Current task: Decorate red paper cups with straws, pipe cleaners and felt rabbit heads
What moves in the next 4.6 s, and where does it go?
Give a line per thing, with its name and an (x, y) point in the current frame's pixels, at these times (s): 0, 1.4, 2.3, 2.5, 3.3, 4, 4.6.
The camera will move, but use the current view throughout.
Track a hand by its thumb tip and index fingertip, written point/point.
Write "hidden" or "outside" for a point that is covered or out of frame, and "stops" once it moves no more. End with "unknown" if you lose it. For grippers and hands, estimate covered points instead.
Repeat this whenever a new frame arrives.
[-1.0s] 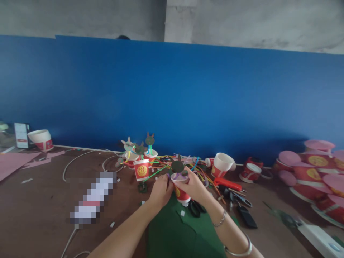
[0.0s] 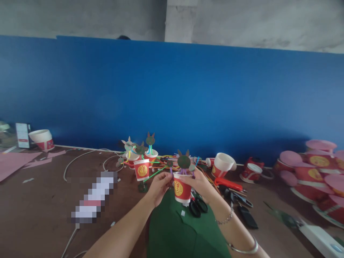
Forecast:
red paper cup with purple straws and felt rabbit head: (182, 188) (183, 192) (182, 187) (182, 187) (171, 177) stops
left hand: (173, 175)/(171, 179) (173, 181)/(170, 188) (171, 177)/(175, 173) (180, 190)/(180, 169) (176, 178)/(170, 169) (177, 178)/(171, 172) (179, 181)/(173, 174)
right hand: (179, 176)/(180, 169) (178, 182)/(178, 173) (180, 174)/(179, 167) (178, 177)/(180, 166) (172, 192)/(171, 191) (171, 191)/(171, 198) (172, 190)/(172, 198)

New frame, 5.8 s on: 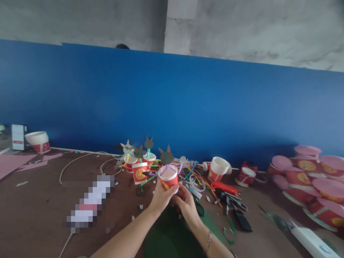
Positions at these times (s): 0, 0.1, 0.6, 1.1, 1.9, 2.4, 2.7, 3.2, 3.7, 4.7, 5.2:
red paper cup with purple straws and felt rabbit head: (169, 178) (170, 179) (175, 184) (171, 191) (174, 187) (180, 185) (179, 186) stops
left hand: (178, 185)/(171, 177) (178, 185)/(170, 178) (180, 189)/(177, 177) (165, 171)/(168, 171) (163, 172)/(166, 166) (168, 176)/(168, 180) (169, 178)/(168, 183) (169, 179)/(167, 184) stops
right hand: (172, 195)/(173, 184) (173, 197)/(174, 183) (172, 195)/(177, 181) (169, 204)/(168, 188) (171, 195)/(172, 183) (177, 189)/(178, 180) (176, 190)/(177, 181) (174, 194)/(175, 181) (175, 192)/(176, 182) (173, 194)/(175, 182) (172, 195)/(176, 180)

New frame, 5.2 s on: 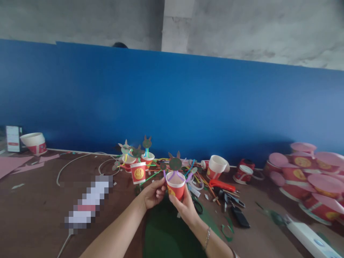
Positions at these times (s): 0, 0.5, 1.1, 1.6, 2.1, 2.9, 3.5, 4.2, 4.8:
red paper cup with purple straws and felt rabbit head: (176, 186) (176, 186) (176, 186) (175, 186) (174, 182) (156, 169) stops
left hand: (165, 177)/(165, 184) (165, 179)/(164, 184) (166, 179)/(163, 184) (165, 178)/(163, 185) (163, 173)/(162, 184) (167, 211)/(177, 222) (164, 206)/(181, 219) stops
right hand: (171, 194)/(174, 179) (171, 194)/(176, 179) (170, 195)/(174, 181) (170, 195)/(172, 183) (171, 186)/(172, 183) (151, 174)/(156, 168) (151, 176)/(157, 169) (151, 174)/(159, 167) (151, 174)/(160, 169)

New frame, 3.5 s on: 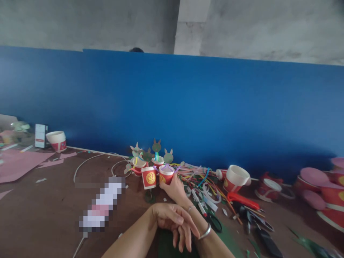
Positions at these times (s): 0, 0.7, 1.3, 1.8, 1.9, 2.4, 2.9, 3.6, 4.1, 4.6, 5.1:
red paper cup with purple straws and felt rabbit head: (167, 176) (166, 175) (168, 176) (167, 175) (167, 176) (168, 177) (169, 177) (167, 177) (167, 177) (180, 166) (173, 159)
right hand: (163, 182)/(169, 176) (163, 180)/(171, 173) (163, 180)/(172, 175) (165, 179)/(174, 170) (165, 182)/(174, 170) (167, 184)/(174, 172) (167, 183)/(172, 174) (166, 184)/(174, 172) (162, 184)/(170, 178) (175, 169)/(185, 165) (170, 164)/(178, 160)

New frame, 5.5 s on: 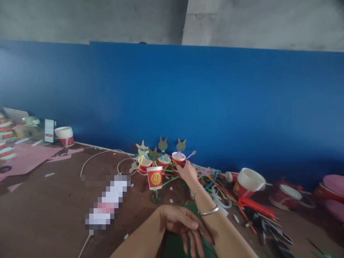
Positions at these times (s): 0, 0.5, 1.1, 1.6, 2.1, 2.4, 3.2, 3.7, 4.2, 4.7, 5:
plain red paper cup with gold emblem: (248, 182) (248, 182) (248, 182) (248, 182) (250, 183) (254, 184) (240, 174) (194, 197) (192, 199) stops
black-handled scissors: (223, 226) (223, 226) (223, 226) (223, 226) (223, 226) (223, 226) (223, 226) (223, 226) (218, 221) (220, 231) (222, 236)
left hand: (193, 224)/(211, 245) (194, 225)/(211, 246) (194, 225)/(210, 246) (195, 224)/(209, 243) (200, 225)/(212, 241) (205, 227)/(213, 242) (211, 206)/(198, 186) (202, 204)/(190, 189) (202, 201)/(189, 186) (197, 199)/(187, 183) (197, 199)/(185, 183)
right hand: (179, 166)/(184, 163) (181, 164)/(188, 157) (181, 165)/(185, 157) (191, 167)/(189, 164) (254, 182)/(248, 182) (262, 183)/(254, 183) (244, 171)/(245, 176) (217, 213)/(213, 207) (218, 224)/(211, 209) (224, 232)/(215, 212) (222, 222)/(217, 204)

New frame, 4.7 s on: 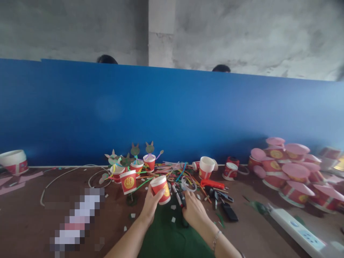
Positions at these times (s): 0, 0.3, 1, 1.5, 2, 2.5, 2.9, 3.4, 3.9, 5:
black-handled scissors: (183, 209) (184, 211) (184, 206) (181, 204) (176, 204) (176, 208) (173, 213) (171, 214) (173, 202) (176, 209)
left hand: (163, 188)/(157, 179) (164, 188)/(156, 179) (168, 193)/(154, 175) (163, 189)/(154, 178) (162, 188)/(150, 175) (164, 190)/(151, 174) (164, 189)/(154, 175) (161, 187)/(151, 175) (163, 188)/(153, 175) (161, 190)/(160, 187)
right hand: (188, 209)/(182, 196) (186, 202)/(183, 189) (184, 202)/(175, 188) (186, 208)/(175, 188) (183, 212)/(170, 190) (182, 214)/(168, 194) (175, 222)/(165, 194) (176, 222)/(167, 191) (173, 202)/(173, 182) (169, 199)/(170, 214)

